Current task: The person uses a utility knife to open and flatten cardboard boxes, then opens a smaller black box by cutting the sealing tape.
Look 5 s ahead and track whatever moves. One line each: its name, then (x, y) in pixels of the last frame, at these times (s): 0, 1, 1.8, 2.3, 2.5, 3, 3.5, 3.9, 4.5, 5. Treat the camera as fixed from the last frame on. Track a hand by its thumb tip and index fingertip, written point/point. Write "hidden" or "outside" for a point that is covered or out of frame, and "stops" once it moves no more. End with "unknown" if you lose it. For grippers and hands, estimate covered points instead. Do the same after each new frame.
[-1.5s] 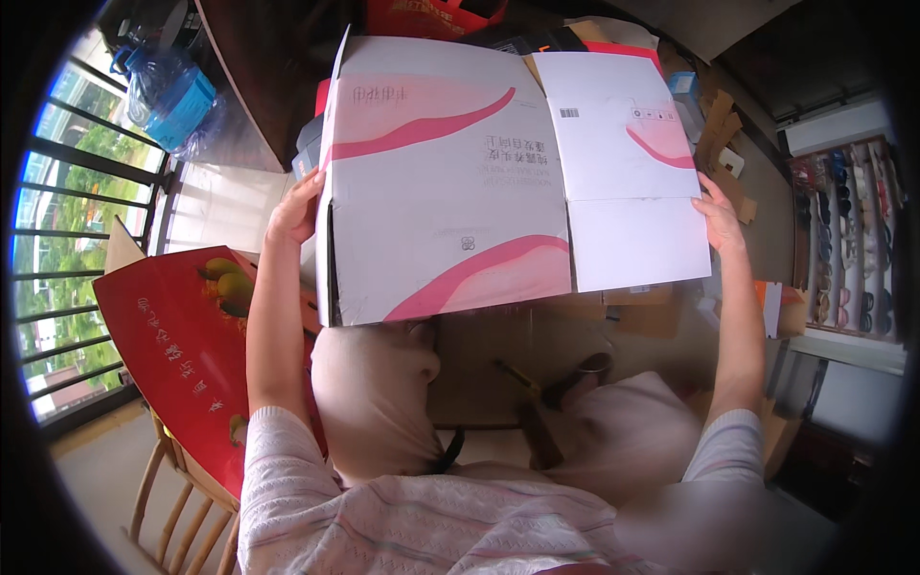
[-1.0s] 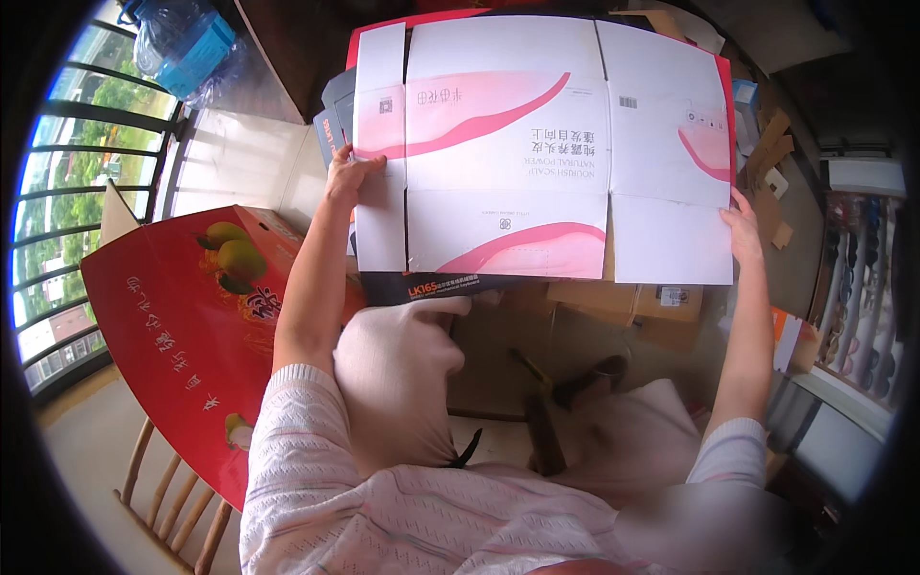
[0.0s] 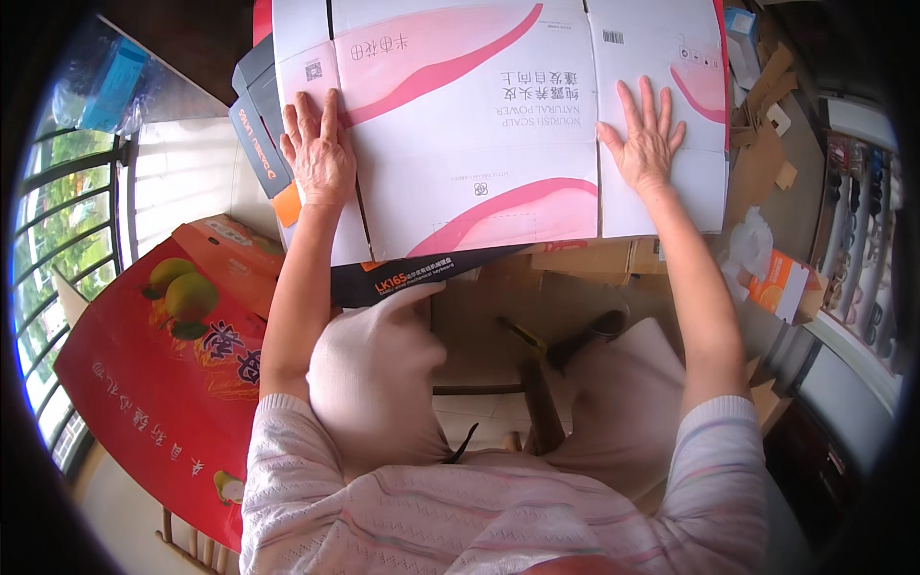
white and pink flattened cardboard box: (503, 101) (508, 67) (526, 79) (529, 69) (531, 66) (535, 73) (519, 91) (523, 90) (521, 98) (517, 92)
left hand: (336, 128)/(331, 93) (297, 118)/(298, 106) (389, 144)/(359, 117) (311, 126)/(313, 105) (333, 130)/(333, 116) (391, 167)/(388, 148) (310, 77)/(309, 79) (322, 62)/(322, 70) (327, 67)/(321, 81) (332, 145)/(330, 151)
right hand: (597, 129)/(618, 87) (722, 375)/(728, 360) (687, 445)/(688, 434) (681, 456)/(683, 446) (684, 452)/(686, 442) (574, 143)/(585, 100) (488, 112)/(508, 60) unknown

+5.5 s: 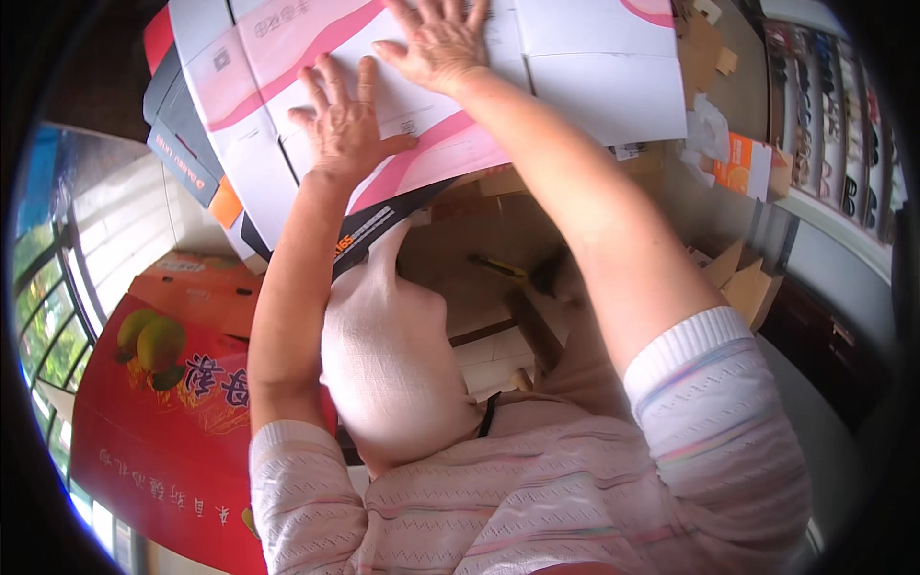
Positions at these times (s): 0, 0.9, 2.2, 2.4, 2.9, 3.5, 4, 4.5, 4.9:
white and pink flattened cardboard box: (438, 79) outside (494, 5) stops
small black floral box: hidden (679, 338) (675, 323) (673, 324) (695, 355) (766, 365) (801, 348) (622, 145) (461, 53)
left hand: (394, 137)/(364, 59) (337, 78)/(321, 13) (466, 263)/(457, 226) (464, 276)/(455, 240) (486, 264)/(483, 231) (569, 234)/(570, 193) (636, 226)/(633, 141) (578, 142)/(534, 40) (521, 157)/(502, 119)
right hand: (379, 48)/outside (658, 374)/(660, 370) (670, 322)/(689, 313) (656, 333)/(674, 319) (713, 357)/(719, 354) (822, 350)/(827, 348) (861, 311)/(866, 299) unknown

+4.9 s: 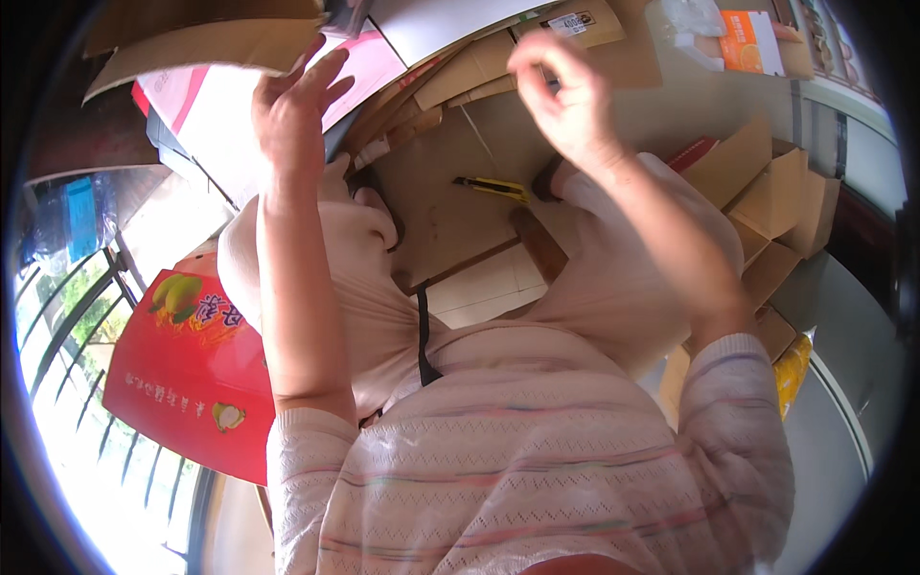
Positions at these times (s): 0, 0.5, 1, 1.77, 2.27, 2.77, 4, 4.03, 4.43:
small black floral box: (223, 36) outside outside outside outside outside outside outside outside
yellow utility knife: (493, 187) (484, 198) (479, 174) (563, 123) (597, 98) (571, 74) (657, 22) (658, 23) (690, 40)
left hand: (323, 59)/(321, 41) (304, 68)/(321, 43) (324, 64)/(342, 48) (372, 24)/(327, 4) unknown
right hand: (511, 82)/(502, 75) (499, 215)/(494, 206) (490, 196)/(490, 193) (563, 131)/(540, 81) (598, 70)/(586, 58) (561, 48)/(553, 38) outside outside outside

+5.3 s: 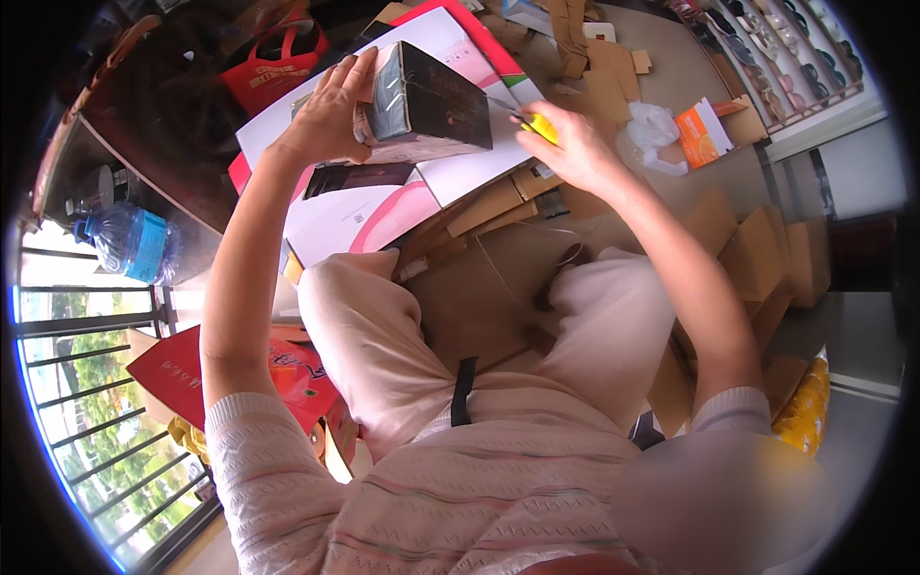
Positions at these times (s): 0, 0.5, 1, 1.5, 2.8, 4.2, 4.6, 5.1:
small black floral box: (400, 108) (368, 129) (371, 132) (388, 123) (337, 124) (323, 151) (320, 157) (326, 151)
yellow utility knife: (538, 125) (432, 109) (432, 115) (449, 116) (453, 74) (438, 107) (451, 139) (421, 68)
left hand: (358, 153)/(369, 51) (341, 180)/(335, 84) (342, 176)/(344, 85) (338, 172)/(344, 80) (282, 207)/(253, 147) (344, 178)/(310, 113) (339, 182)/(309, 116) (355, 172)/(323, 106)
right hand: (518, 138)/(516, 114) (425, 122)/(425, 107) (433, 123)/(433, 113) (449, 125)/(447, 115) (421, 88)/(437, 58) (391, 83)/(414, 105) (391, 122)/(425, 136) (388, 84)/(406, 76)

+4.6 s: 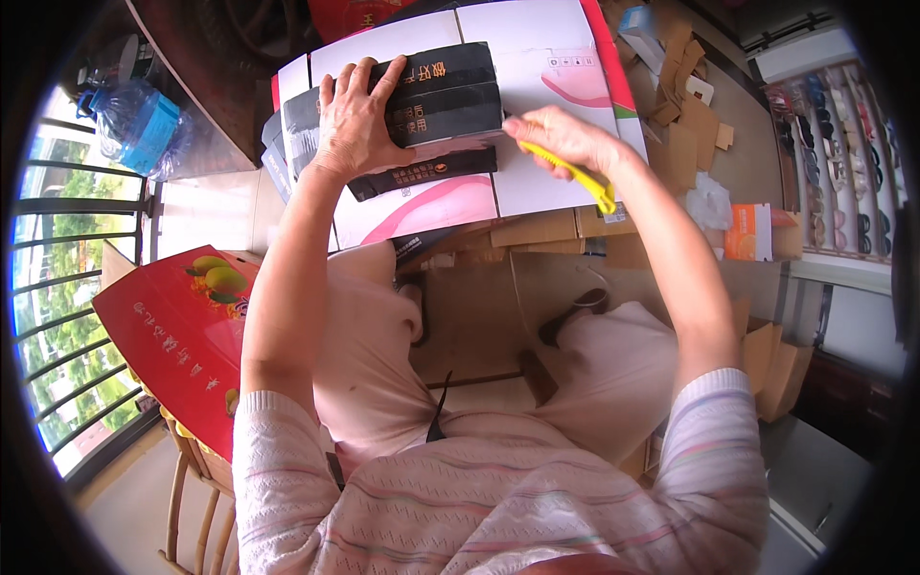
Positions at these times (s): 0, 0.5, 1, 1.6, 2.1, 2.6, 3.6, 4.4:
small black floral box: (400, 112) (411, 109) (410, 107) (425, 141) (429, 144) (433, 146) (430, 138) (432, 129)
yellow utility knife: (565, 167) (568, 70) (467, 38) (481, 68) (485, 71) (491, 74) (582, 93) (563, 77)
left hand: (410, 149)/(407, 57) (434, 146)/(431, 54) (427, 132)/(433, 94) (453, 163)/(450, 127) (466, 164)/(456, 136) (475, 169)/(471, 153) (473, 154)/(465, 136) (477, 151)/(478, 134)
right hand: (508, 115)/(534, 145) (523, 67)/(543, 68) (442, 72)/(482, 54) (458, 103)/(496, 70) (462, 106)/(500, 73) (465, 111)/(505, 85) (532, 115)/(528, 110) (543, 101)/(549, 65)

